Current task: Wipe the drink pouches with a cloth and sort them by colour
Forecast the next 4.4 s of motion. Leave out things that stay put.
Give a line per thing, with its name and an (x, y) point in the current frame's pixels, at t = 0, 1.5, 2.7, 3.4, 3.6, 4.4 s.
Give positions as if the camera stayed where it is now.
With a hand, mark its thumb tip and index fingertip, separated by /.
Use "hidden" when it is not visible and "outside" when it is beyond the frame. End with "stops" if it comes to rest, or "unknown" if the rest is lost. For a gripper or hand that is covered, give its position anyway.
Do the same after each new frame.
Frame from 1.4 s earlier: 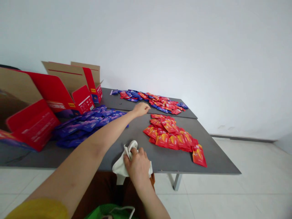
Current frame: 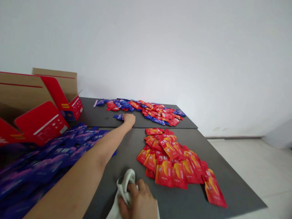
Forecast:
white cloth: hidden (126, 192) (118, 218) (126, 213) (138, 194) outside
blue drink pouch: (120, 117) outside (120, 192) (119, 195) (119, 201) (110, 198)
left hand: (132, 119)/(131, 118) outside outside outside (107, 218)/(109, 192) (99, 216)/(99, 216)

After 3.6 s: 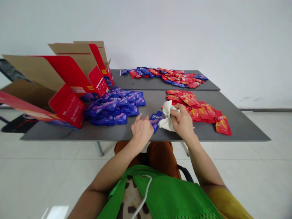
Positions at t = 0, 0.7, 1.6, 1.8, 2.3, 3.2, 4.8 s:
white cloth: (167, 117) (140, 135) (150, 133) (159, 119) (150, 138) (155, 126) hidden
blue drink pouch: (156, 120) (150, 119) (146, 123) (148, 122) (148, 121) hidden hidden
left hand: (150, 125)/(148, 117) (145, 125)/(145, 126) (145, 128)/(148, 125) (143, 128)/(149, 126) (143, 128)/(146, 126) (89, 93)/(89, 88) (139, 73)/(134, 72)
right hand: (173, 115)/(167, 112) (142, 130)/(138, 127) (152, 125)/(151, 126) (159, 115)/(158, 115) (148, 130)/(143, 133) (156, 118)/(156, 115) unknown

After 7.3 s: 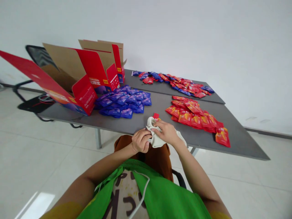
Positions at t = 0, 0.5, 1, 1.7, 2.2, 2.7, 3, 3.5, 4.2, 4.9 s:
white cloth: (155, 134) (154, 118) (155, 134) (156, 138) (161, 121) (169, 128) (152, 132) (155, 120) (154, 115) (154, 114)
red drink pouch: (155, 120) (154, 126) (154, 120) (154, 121) (153, 124) (152, 120) (149, 118) (148, 123) stops
left hand: (150, 144)/(154, 139) (151, 139)/(151, 135) (150, 138)/(150, 137) (148, 140)/(149, 137) (154, 134)/(152, 127) (147, 125)/(147, 120) (142, 123)/(141, 117) (143, 125)/(144, 117) (142, 126)/(144, 118) (141, 127)/(144, 118)
right hand: (153, 129)/(154, 128) (153, 114)/(155, 114) (150, 129)/(149, 127) (150, 132)/(149, 131) (160, 113)/(163, 114) (170, 123)/(170, 119) (150, 128)/(150, 124) (151, 113)/(154, 112) (154, 110)/(154, 108) (153, 109)/(154, 108)

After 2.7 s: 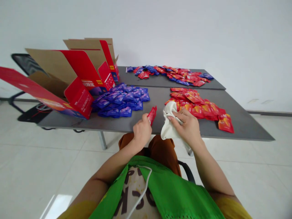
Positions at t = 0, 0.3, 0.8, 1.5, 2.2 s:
white cloth: (169, 122) (153, 128) (155, 115) (154, 110) (154, 110)
left hand: (148, 121)/(147, 117) (142, 119)/(140, 114) (143, 122)/(144, 113) (142, 123)/(144, 115) (142, 124)/(143, 115)
right hand: (170, 117)/(170, 113) (151, 124)/(150, 120) (151, 109)/(153, 107) (153, 106)/(153, 103) (151, 104)/(152, 103)

